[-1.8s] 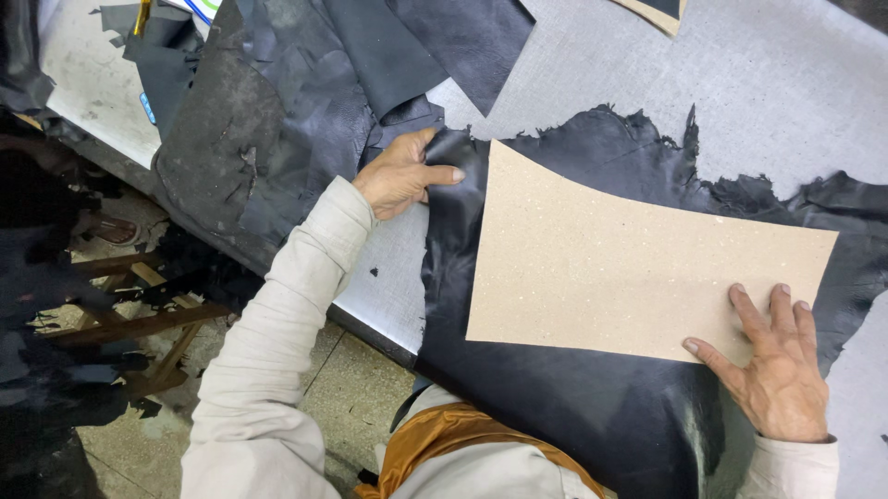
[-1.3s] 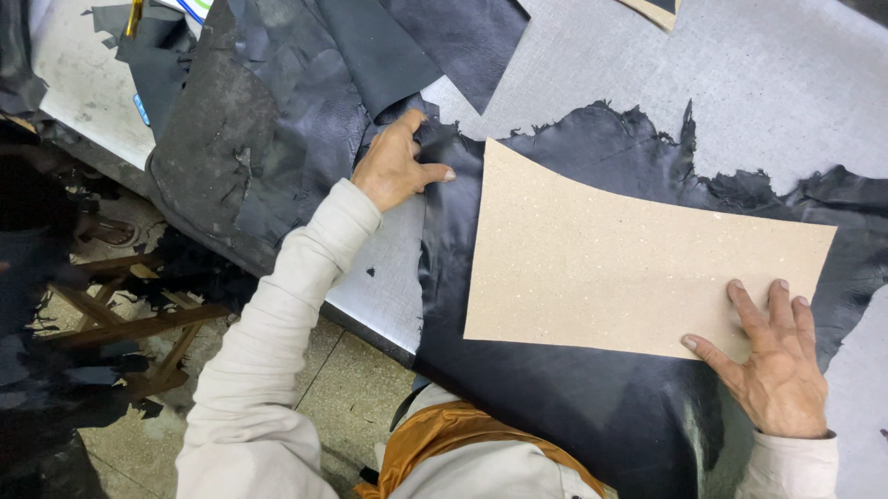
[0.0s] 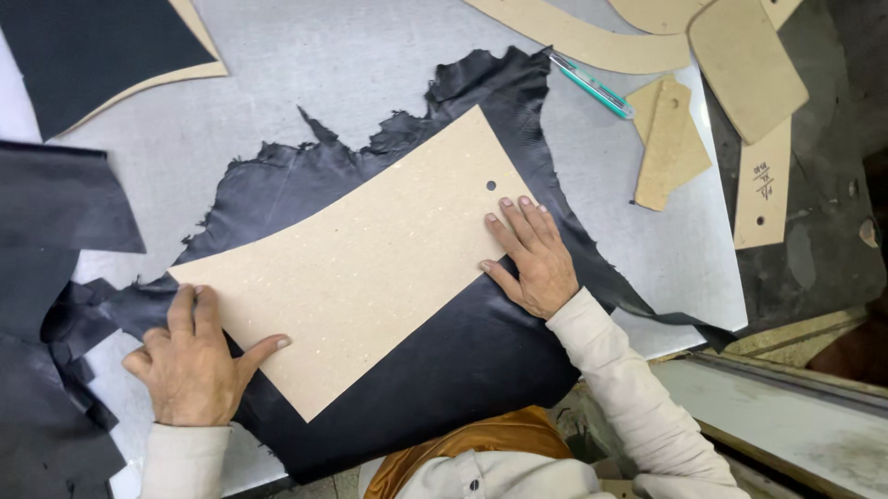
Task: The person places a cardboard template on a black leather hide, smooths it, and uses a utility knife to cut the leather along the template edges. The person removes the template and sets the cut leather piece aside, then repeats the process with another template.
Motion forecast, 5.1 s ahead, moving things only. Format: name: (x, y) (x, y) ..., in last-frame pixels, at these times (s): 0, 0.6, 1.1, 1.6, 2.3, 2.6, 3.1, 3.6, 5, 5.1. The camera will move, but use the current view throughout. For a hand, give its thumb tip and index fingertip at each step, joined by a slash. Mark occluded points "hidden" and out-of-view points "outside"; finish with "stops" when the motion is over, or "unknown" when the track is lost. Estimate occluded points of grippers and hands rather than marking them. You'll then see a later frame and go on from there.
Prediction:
large tan cardboard template with a hole: (361, 263) (368, 265) (384, 258) (378, 259) (375, 261) (381, 258) (371, 280) (427, 265) (390, 254) (396, 257)
teal utility knife: (591, 86) (591, 86) (591, 86) (591, 86) (591, 86) (591, 86) (591, 86) (601, 90) (558, 325) (580, 317)
left hand: (285, 344)/(203, 294) (283, 350)/(198, 302) (276, 356)/(194, 309) (272, 354)/(191, 318) (289, 350)/(220, 314) (293, 348)/(227, 315) (343, 373)/(274, 335) (476, 336)/(412, 307) (351, 387)/(302, 363) (344, 391)/(296, 365)
right hand: (484, 265)/(491, 216) (522, 262)/(540, 217) (499, 262)/(517, 235) (500, 268)/(520, 244) (505, 273)/(530, 219) (562, 308)/(591, 248) (650, 258)/(660, 232) (599, 111)/(601, 79) (546, 310)/(555, 285) (563, 298)/(570, 272)

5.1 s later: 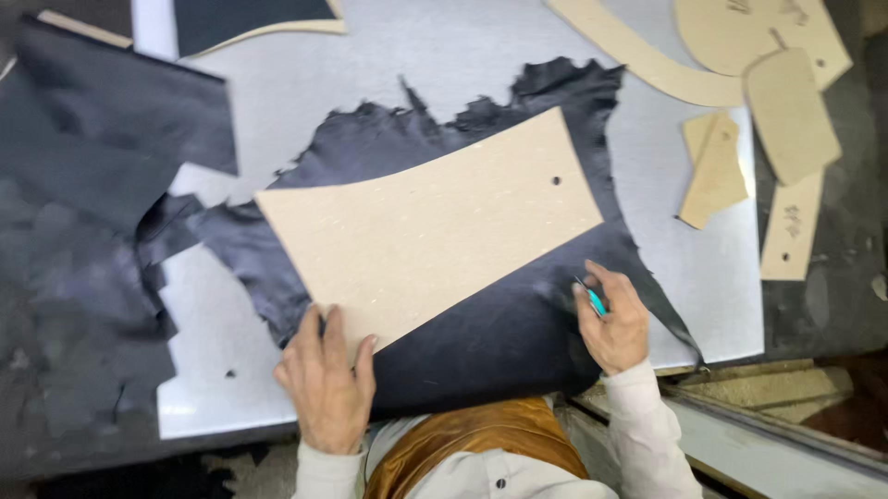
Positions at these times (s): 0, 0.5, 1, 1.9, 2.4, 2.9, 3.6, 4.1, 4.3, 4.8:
large tan cardboard template with a hole: (433, 229) (450, 234) (467, 232) (458, 233) (475, 220) (451, 233) stops
teal utility knife: (594, 299) (635, 243) (710, 266) (702, 253) (628, 230) (599, 224) stops
left hand: (372, 342)/(334, 311) (389, 353)/(344, 315) (386, 366)/(338, 333) (387, 372)/(339, 341) (400, 345)/(347, 315) (397, 357)/(338, 334) (377, 329)/(310, 293) (385, 330)/(309, 275) stops
right hand: (579, 287)/(589, 264) (609, 240)/(623, 216) (646, 252)/(660, 244) (636, 246)/(642, 233) (603, 230)/(605, 211) (585, 223)/(585, 206) (586, 219)/(582, 202) stops

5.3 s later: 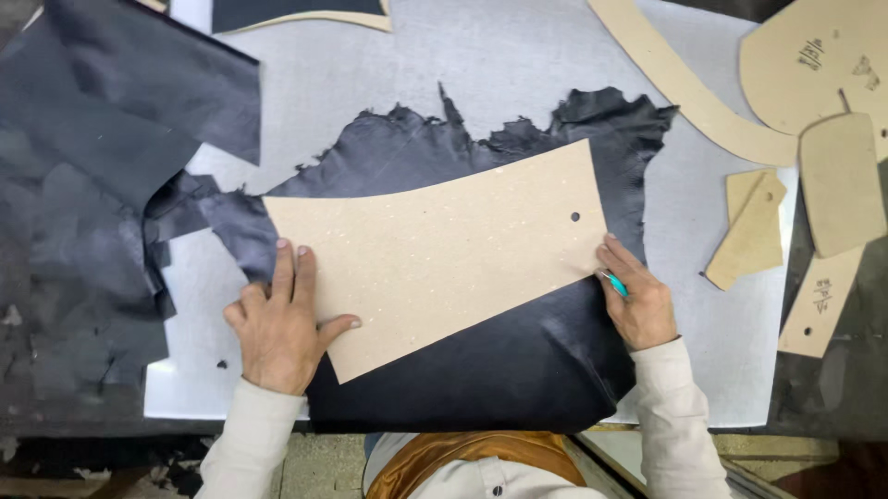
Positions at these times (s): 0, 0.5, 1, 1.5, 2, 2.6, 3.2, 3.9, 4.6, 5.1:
large tan cardboard template with a hole: (441, 252) (446, 258) (442, 268) (428, 285) (463, 262) (456, 271) (429, 287) (450, 266) (468, 256) (459, 270)
teal utility knife: (615, 283) (625, 290) (647, 434) (645, 352) (644, 294) (541, 241) (542, 202) (626, 311) (634, 307) (495, 272)
left hand: (359, 326)/(303, 255) (358, 328)/(304, 259) (354, 334)/(298, 265) (348, 339)/(298, 266) (352, 346)/(297, 275) (342, 360)/(292, 286) (337, 362)/(283, 289) (346, 353)/(288, 280) (353, 335)/(298, 255) (358, 354)/(302, 259)
right hand: (604, 274)/(604, 248) (606, 282)/(616, 254) (597, 372)/(605, 365) (553, 412)/(555, 395) (617, 284)/(624, 263) (530, 251)/(541, 197) (512, 228)/(535, 150) (602, 302)/(612, 273) (597, 305)/(606, 283) (495, 283)/(486, 260)

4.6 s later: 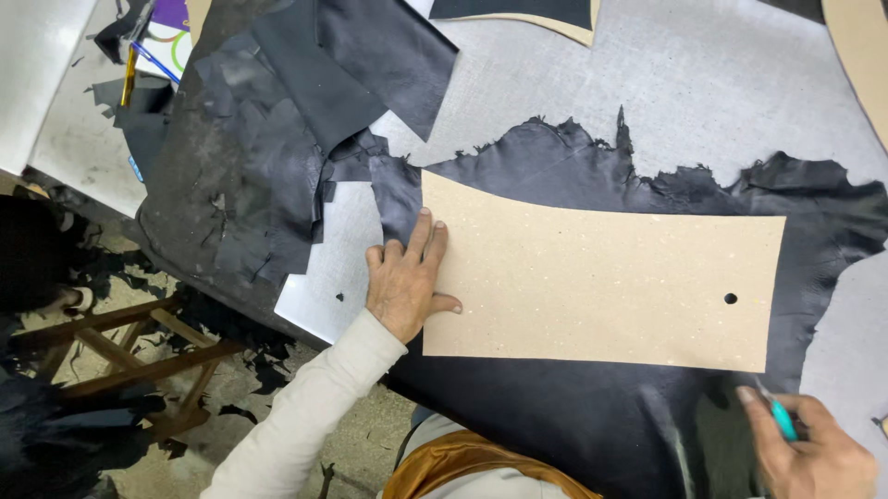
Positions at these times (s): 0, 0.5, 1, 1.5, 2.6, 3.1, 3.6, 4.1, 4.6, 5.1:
large tan cardboard template with a hole: (594, 283) (579, 292) (583, 297) (582, 286) (562, 301) (582, 277) (587, 276) (572, 283) (577, 278) (581, 282)
teal utility knife: (780, 414) (616, 309) (570, 293) (428, 180) outside outside outside (846, 298) (833, 287) (813, 244)
left hand: (459, 312)/(439, 227) (457, 330)/(441, 230) (460, 334)/(449, 234) (456, 321)/(445, 220) (453, 331)/(443, 235) (608, 348)/(614, 252) (598, 354)/(582, 257) (524, 345)/(488, 270) (542, 354)/(510, 268) (705, 360)/(725, 272)
right hand: (729, 392)/(752, 372) (612, 319)/(611, 293) (564, 294)/(566, 279) (435, 187)/(429, 173) (852, 243)/(825, 220) (866, 240)/(852, 216) (850, 246)/(877, 217) (785, 284)/(805, 246) (799, 291)/(838, 244) (809, 256)/(829, 241)

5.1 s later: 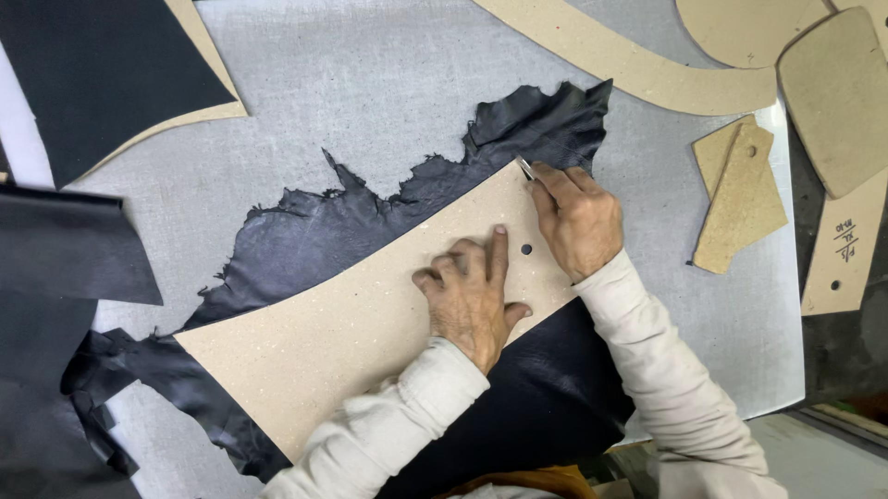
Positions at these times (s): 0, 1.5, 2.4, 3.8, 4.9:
large tan cardboard template with a hole: (391, 316) (412, 332) (345, 390) (325, 331) (264, 352)
teal utility knife: (531, 173) (619, 313) (438, 480) hidden outside
left hand: (527, 308)/(494, 229) (527, 305)/(490, 227) (230, 373)/(232, 331) (237, 303)/(269, 250) (56, 306)/(62, 273)
right hand: (535, 185)/(539, 164) (619, 319)/(623, 306) (425, 470)/(430, 449) (108, 392)/(120, 384) outside/(210, 480)

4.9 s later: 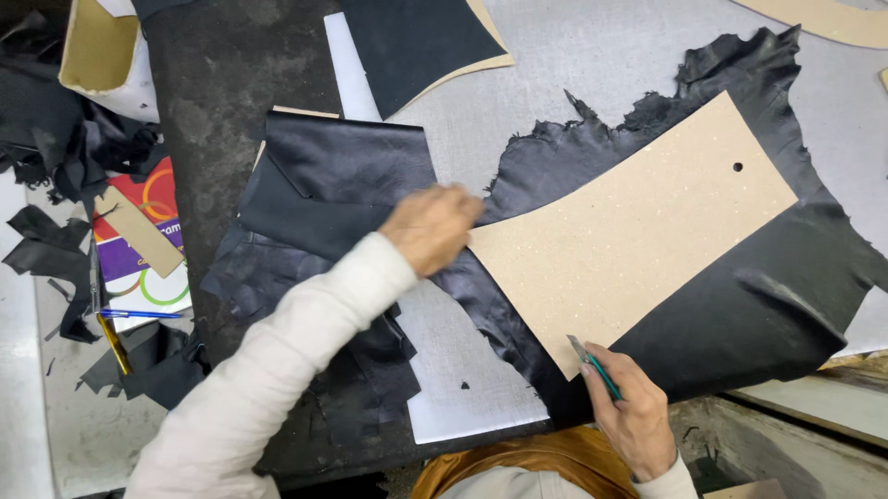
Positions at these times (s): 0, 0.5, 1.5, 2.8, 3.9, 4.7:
large tan cardboard template with a hole: (638, 238) (627, 235) (653, 246) (667, 243) (664, 227) (698, 222)
teal utility knife: (598, 369) hidden hidden (659, 361) outside (822, 310)
left hand: (461, 231)/(471, 206) (586, 227)/(545, 231) (528, 249)/(605, 237) (570, 342)/(588, 230) (576, 354)/(573, 247) (651, 423)/(638, 325)
right hand: (584, 366)/(591, 342) (472, 280)/(478, 275) (570, 397)/(567, 370) (602, 393)/(594, 375) (859, 200)/(837, 189) (787, 298)/(782, 273)

